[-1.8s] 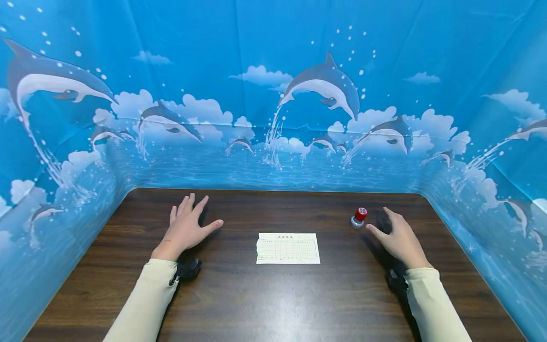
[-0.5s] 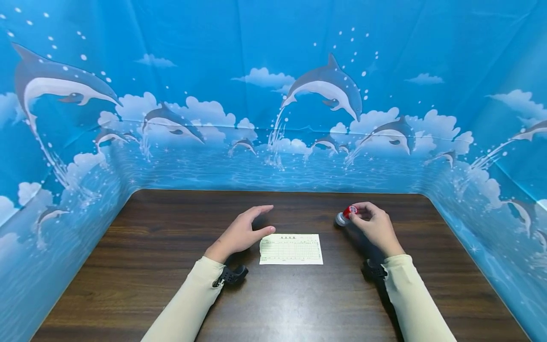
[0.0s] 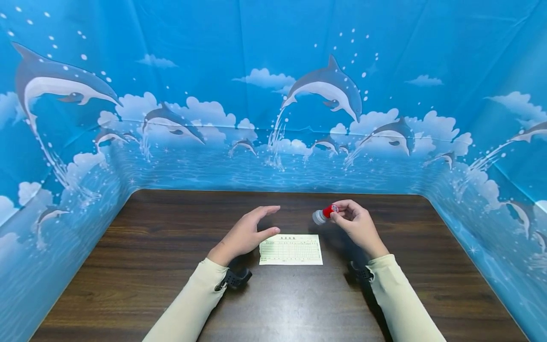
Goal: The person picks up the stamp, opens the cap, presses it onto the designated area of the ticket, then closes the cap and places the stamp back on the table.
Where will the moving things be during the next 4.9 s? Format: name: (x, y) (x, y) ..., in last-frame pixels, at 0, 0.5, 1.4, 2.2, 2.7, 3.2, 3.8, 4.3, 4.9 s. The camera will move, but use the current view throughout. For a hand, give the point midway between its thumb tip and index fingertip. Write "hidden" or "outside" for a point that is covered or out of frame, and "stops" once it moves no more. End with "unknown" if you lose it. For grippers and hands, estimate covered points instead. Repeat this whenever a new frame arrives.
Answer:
red-handled stamp: (327, 213) (316, 216) (307, 221) (303, 223) (304, 222) (304, 225) (303, 227) (302, 228) (304, 222)
round translucent stamp cap: (318, 218) (306, 220) (293, 224) (288, 222) (289, 221) (289, 224) (288, 227) (287, 227) (280, 220)
left hand: (273, 219) (281, 222) (289, 227) (284, 226) (285, 224) (285, 227) (283, 231) (282, 232) (275, 222)
right hand: (325, 212) (316, 216) (306, 221) (301, 225) (300, 225) (300, 229) (299, 231) (298, 232) (303, 225)

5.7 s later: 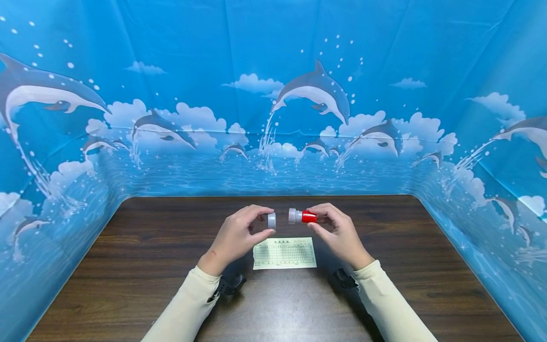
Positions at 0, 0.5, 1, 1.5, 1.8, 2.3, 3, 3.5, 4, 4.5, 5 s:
red-handled stamp: (303, 217) (305, 215) (308, 213) (313, 212) (316, 212) (319, 212) (323, 213) (326, 212) stops
round translucent stamp cap: (272, 220) (271, 218) (266, 215) (251, 210) (242, 210) (232, 211) (225, 218) (223, 219) stops
left hand: (267, 223) (267, 219) (263, 216) (247, 210) (238, 209) (229, 209) (219, 216) (217, 218) (212, 218) (211, 219) (249, 229)
right hand: (302, 220) (304, 218) (307, 217) (311, 215) (314, 214) (317, 215) (322, 214) stops

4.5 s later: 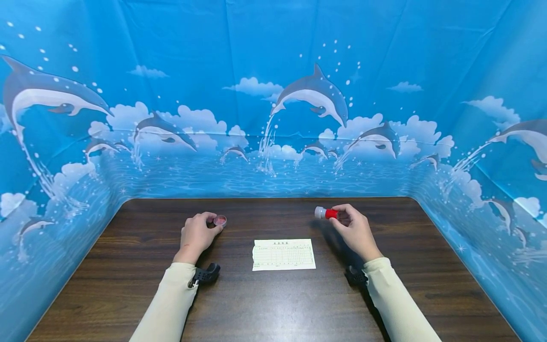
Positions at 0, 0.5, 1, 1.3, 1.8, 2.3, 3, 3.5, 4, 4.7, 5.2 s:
left hand: (212, 220) (249, 230) (262, 253) (261, 256) (261, 254) (261, 247) stops

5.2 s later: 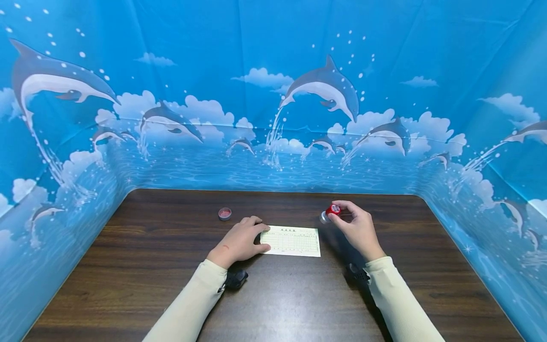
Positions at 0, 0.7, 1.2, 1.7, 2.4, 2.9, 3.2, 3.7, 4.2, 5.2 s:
red-handled stamp: (332, 212) (330, 213) (328, 214) (322, 219) (312, 232) (312, 233) stops
right hand: (324, 211) (323, 212) (321, 214) (314, 219) (303, 232) stops

